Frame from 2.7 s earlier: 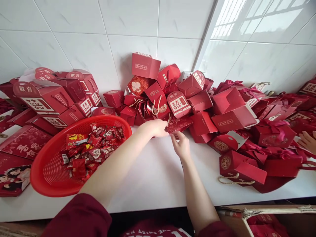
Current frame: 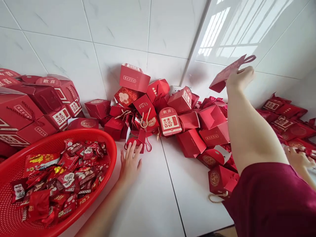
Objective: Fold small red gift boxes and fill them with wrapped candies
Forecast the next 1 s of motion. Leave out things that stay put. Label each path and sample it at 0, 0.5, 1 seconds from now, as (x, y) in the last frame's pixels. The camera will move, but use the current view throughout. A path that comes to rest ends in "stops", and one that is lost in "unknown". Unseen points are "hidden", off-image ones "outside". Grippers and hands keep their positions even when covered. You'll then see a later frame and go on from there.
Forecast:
flat dark red patterned gift box: (226, 74) (214, 86) (204, 95)

